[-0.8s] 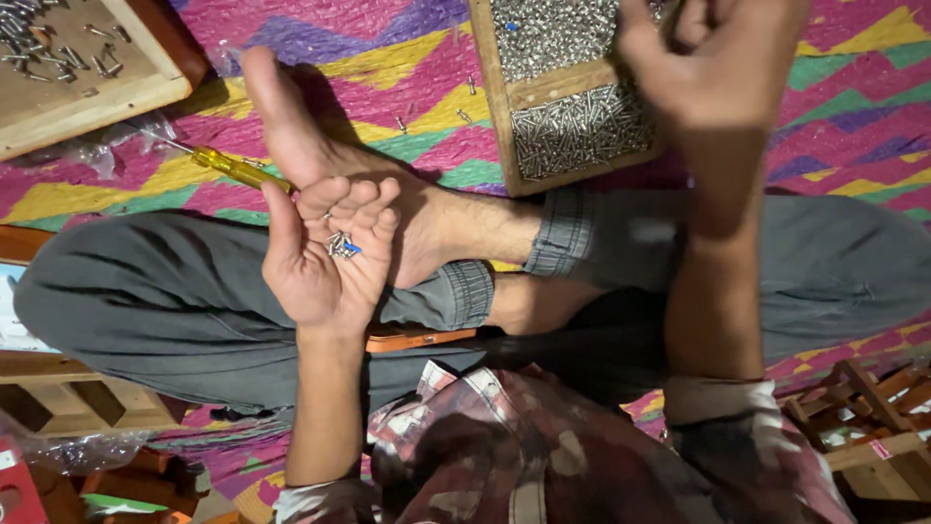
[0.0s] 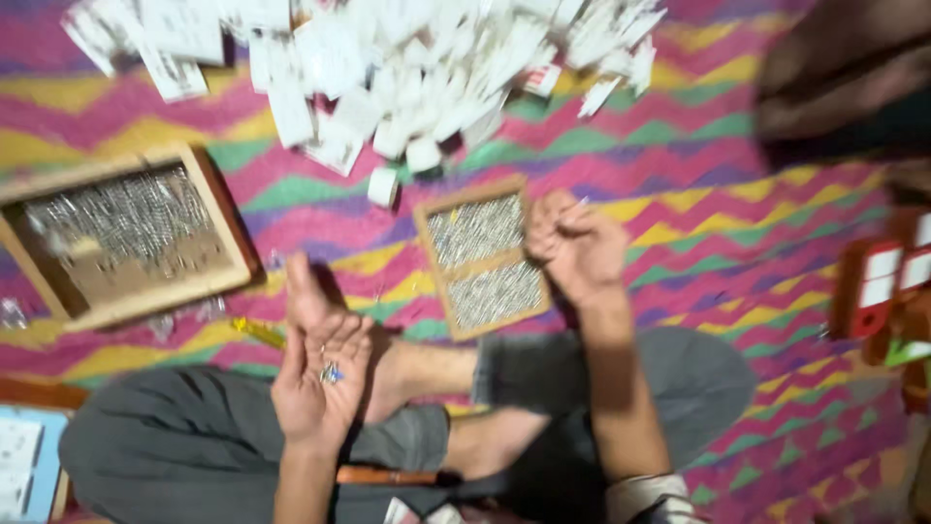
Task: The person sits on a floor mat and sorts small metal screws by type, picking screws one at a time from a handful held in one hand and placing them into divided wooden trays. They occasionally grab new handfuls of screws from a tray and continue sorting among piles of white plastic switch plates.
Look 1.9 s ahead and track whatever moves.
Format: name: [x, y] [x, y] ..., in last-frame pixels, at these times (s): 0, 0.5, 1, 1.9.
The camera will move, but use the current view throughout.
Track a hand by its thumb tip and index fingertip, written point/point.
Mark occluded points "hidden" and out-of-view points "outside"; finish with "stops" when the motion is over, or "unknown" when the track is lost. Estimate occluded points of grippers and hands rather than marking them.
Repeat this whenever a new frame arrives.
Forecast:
small handful of metal screws with a blue piece: [330, 374] [328, 331] [329, 336] [347, 357]
few small silver screws: hidden hidden [524, 294] [204, 237]
left hand: [290, 328]/[333, 318] [290, 286]/[331, 271] [290, 288]/[327, 282] [310, 306]/[350, 295]
right hand: [575, 225]/[561, 224] [568, 198]/[547, 179] [550, 263]/[535, 256] [174, 178]/[141, 210]

